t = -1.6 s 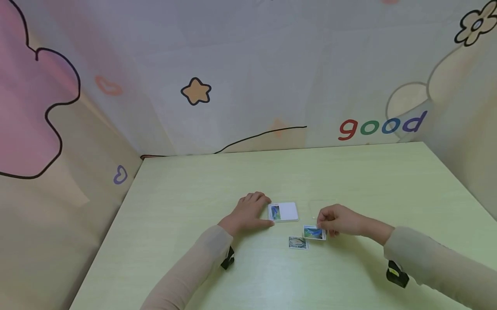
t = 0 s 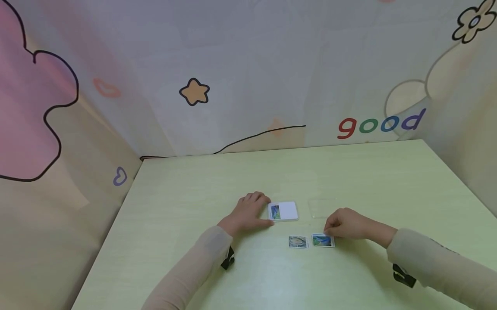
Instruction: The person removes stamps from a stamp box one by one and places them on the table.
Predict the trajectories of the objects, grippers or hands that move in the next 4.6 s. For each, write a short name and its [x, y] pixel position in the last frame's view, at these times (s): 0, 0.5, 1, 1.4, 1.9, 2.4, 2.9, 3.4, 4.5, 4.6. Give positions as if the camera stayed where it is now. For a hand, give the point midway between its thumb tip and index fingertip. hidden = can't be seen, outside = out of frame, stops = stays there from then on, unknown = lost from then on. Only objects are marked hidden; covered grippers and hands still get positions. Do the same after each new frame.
right hand: [322, 230] [322, 232] [321, 231] [320, 226] [314, 216] [304, 208] [293, 204] [283, 202] [278, 205] [278, 205]

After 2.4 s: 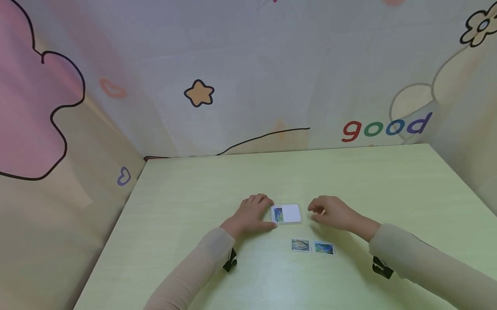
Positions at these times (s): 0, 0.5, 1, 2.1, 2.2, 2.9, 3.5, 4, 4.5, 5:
right hand: [308, 211] [296, 207] [286, 205] [281, 207] [281, 207] [281, 207] [281, 208] [281, 207] [280, 204] [279, 202]

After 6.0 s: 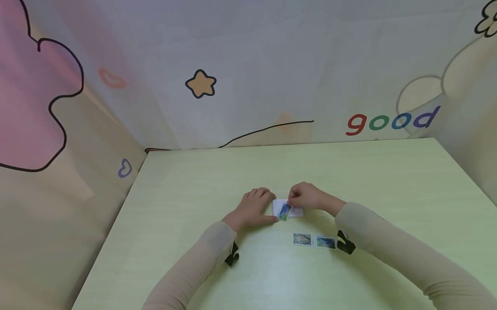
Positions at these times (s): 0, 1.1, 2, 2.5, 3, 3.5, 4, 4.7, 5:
blue-green landscape stamp: [285, 212] [277, 231] [275, 236] stops
right hand: [290, 200] [284, 220] [285, 231] [287, 231] [287, 226] [288, 220] [292, 213] [299, 205] [301, 203]

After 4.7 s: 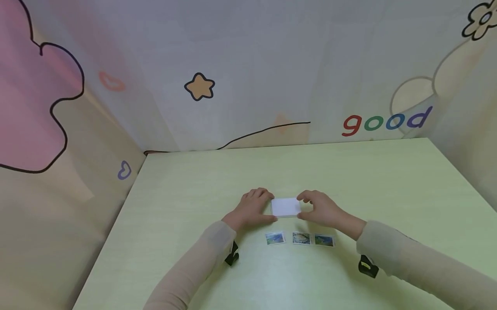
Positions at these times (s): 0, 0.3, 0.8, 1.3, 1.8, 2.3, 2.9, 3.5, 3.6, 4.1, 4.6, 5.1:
right hand: [297, 205] [299, 202] [303, 201] [306, 200] [309, 200] [312, 200] [315, 200] [319, 200] stops

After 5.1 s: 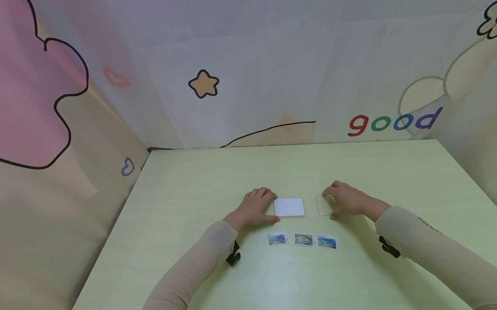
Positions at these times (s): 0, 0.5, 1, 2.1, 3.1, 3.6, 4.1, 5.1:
clear plastic box lid: [328, 206] [329, 206] [328, 207] [327, 208] [325, 210] [321, 208] [317, 204] [303, 204]
right hand: [323, 203] [322, 204] [322, 205] [320, 205] [319, 207] [315, 204] [311, 199] [297, 198]

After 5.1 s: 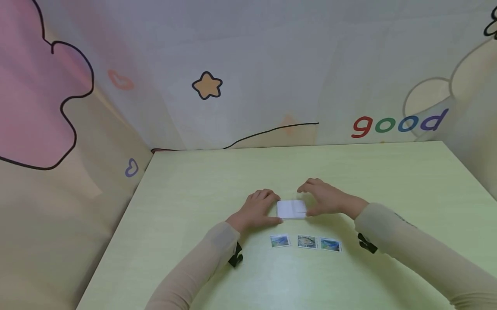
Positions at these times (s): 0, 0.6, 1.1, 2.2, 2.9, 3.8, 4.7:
clear plastic box lid: [306, 206] [299, 208] [296, 208] [291, 209] [291, 209] [290, 209] hidden
right hand: [300, 200] [294, 202] [292, 204] [287, 206] stops

